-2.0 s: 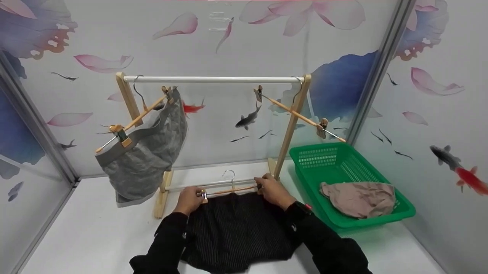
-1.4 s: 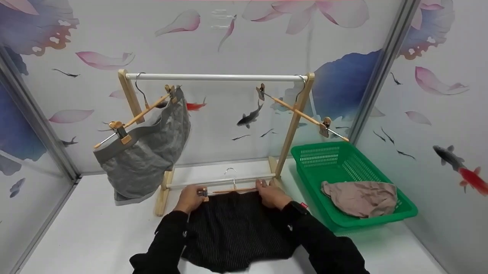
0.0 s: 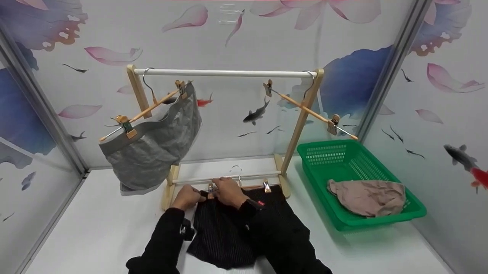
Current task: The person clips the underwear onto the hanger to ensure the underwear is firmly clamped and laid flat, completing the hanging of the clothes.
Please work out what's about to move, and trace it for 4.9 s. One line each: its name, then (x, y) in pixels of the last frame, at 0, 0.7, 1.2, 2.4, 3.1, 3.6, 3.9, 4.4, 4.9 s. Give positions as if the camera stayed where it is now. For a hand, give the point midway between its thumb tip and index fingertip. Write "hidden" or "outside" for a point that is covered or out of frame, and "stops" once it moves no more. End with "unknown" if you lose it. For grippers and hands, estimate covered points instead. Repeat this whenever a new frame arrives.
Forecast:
black striped underwear: (233, 228) (232, 228) (233, 228) (236, 228) (236, 226) (235, 226) (235, 227) (236, 228) (253, 229)
left hand: (206, 199) (207, 190) (216, 189) (216, 187) (215, 180) (215, 182) (215, 184) (214, 188) (216, 179)
right hand: (217, 187) (214, 185) (215, 178) (220, 175) (217, 173) (218, 175) (219, 178) (220, 181) (230, 176)

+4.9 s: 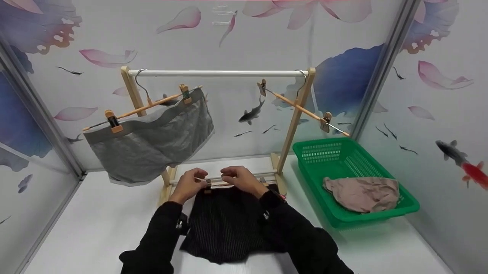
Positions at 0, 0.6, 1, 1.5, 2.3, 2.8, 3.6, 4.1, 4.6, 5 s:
black striped underwear: (231, 224) (231, 224) (231, 224) (261, 219) (265, 218) (265, 218) (268, 218) (266, 217) stops
left hand: (212, 179) (240, 171) (259, 178) (267, 182) (268, 184) (269, 186) (269, 188) (268, 187) (269, 179) (269, 175)
right hand: (226, 175) (265, 168) (276, 183) (274, 192) (275, 192) (278, 194) (277, 196) (276, 197) (273, 189) (272, 189)

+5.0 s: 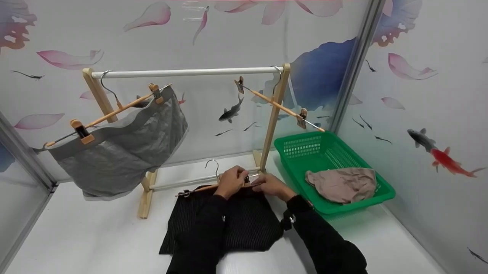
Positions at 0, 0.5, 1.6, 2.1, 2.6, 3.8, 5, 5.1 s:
black striped underwear: (236, 219) (236, 218) (236, 219) (237, 219) (233, 219) (227, 219) (227, 207) (225, 204)
wooden clip hanger: (217, 186) (217, 184) (217, 185) (219, 185) (220, 183) (220, 182) (217, 170) (215, 166)
left hand: (251, 172) (251, 171) (252, 172) (252, 177) (232, 173) (221, 186) (214, 171) (212, 167)
right hand: (255, 187) (255, 187) (257, 179) (259, 180) (251, 177) (246, 191) (249, 169) (248, 166)

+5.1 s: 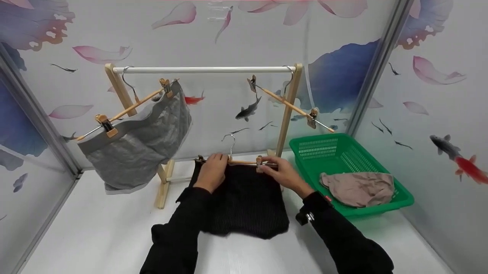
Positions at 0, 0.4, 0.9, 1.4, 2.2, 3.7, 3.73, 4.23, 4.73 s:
black striped underwear: (239, 199) (236, 184) (238, 163) (232, 150) (226, 150) (230, 160) (230, 161) (230, 145) (230, 145)
wooden clip hanger: (231, 162) (227, 146) (227, 126) (228, 109) (224, 106) stops
left hand: (228, 163) (224, 146) (224, 121) (226, 105) (219, 100) (221, 109) (221, 110) (219, 113) (284, 158)
right hand: (263, 164) (259, 152) (259, 142) (257, 135) (242, 124) (234, 137) (234, 137) (250, 142) (297, 144)

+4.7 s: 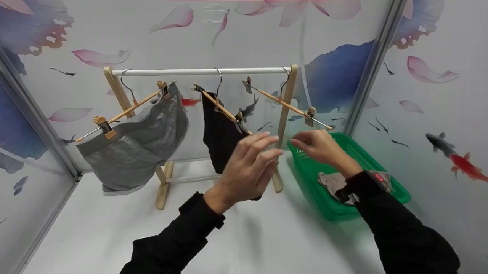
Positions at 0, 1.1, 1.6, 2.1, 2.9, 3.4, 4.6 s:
pink underwear: (339, 185) (350, 185) (347, 187) (342, 185) (305, 157) (278, 163) (246, 213)
left hand: (281, 156) (344, 195) (343, 197) (336, 190) (302, 159) (273, 168) (214, 220)

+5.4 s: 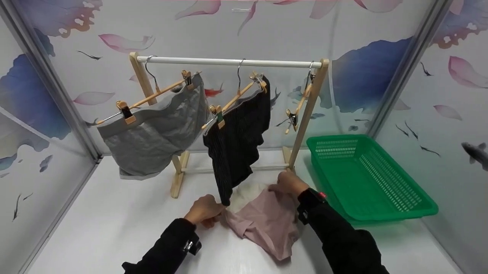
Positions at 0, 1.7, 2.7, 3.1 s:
left hand: (228, 210) (239, 205) (268, 200) (314, 180)
right hand: (278, 188) (288, 190) (300, 153) (340, 127)

